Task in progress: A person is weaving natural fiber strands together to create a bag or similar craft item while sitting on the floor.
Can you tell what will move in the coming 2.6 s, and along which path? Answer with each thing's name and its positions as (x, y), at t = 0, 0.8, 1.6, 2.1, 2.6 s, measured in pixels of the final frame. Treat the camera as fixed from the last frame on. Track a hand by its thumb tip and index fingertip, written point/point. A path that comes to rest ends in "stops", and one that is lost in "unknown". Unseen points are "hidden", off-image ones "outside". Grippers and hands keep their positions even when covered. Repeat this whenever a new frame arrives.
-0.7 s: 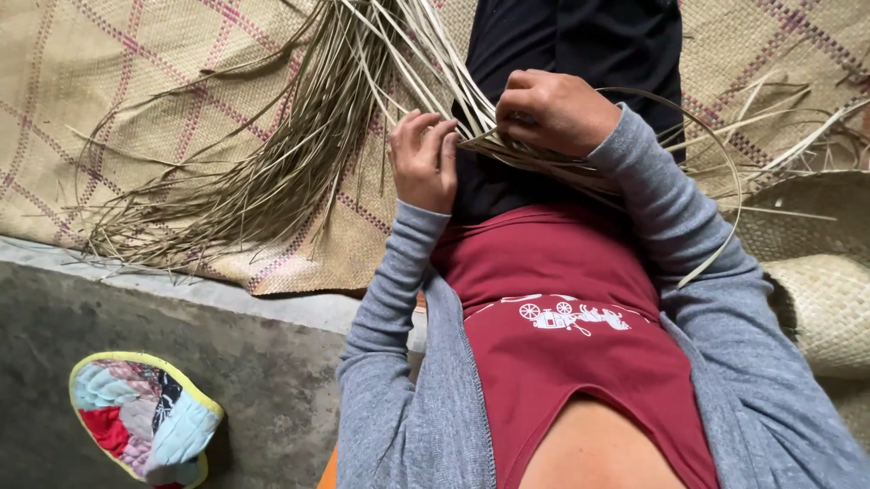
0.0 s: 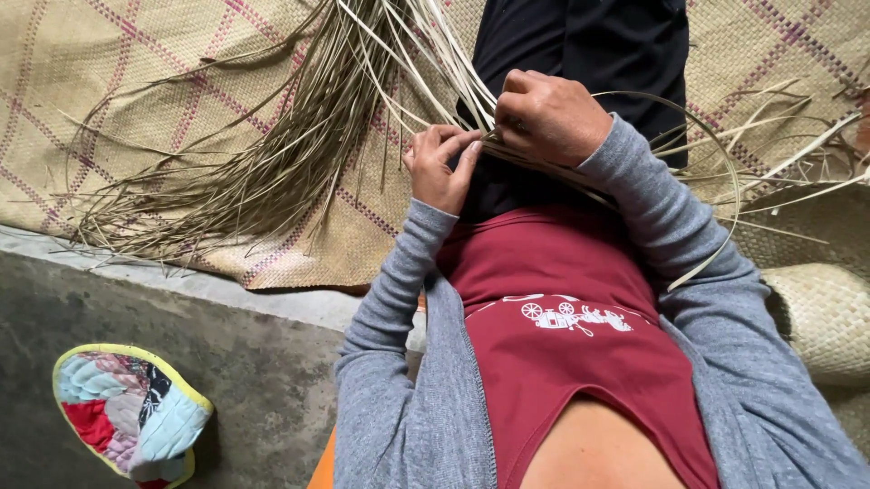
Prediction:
single long pale fiber strand: (693, 118) (562, 67) (580, 41) stops
right hand: (504, 126)/(509, 120) (577, 52)/(587, 52) unknown

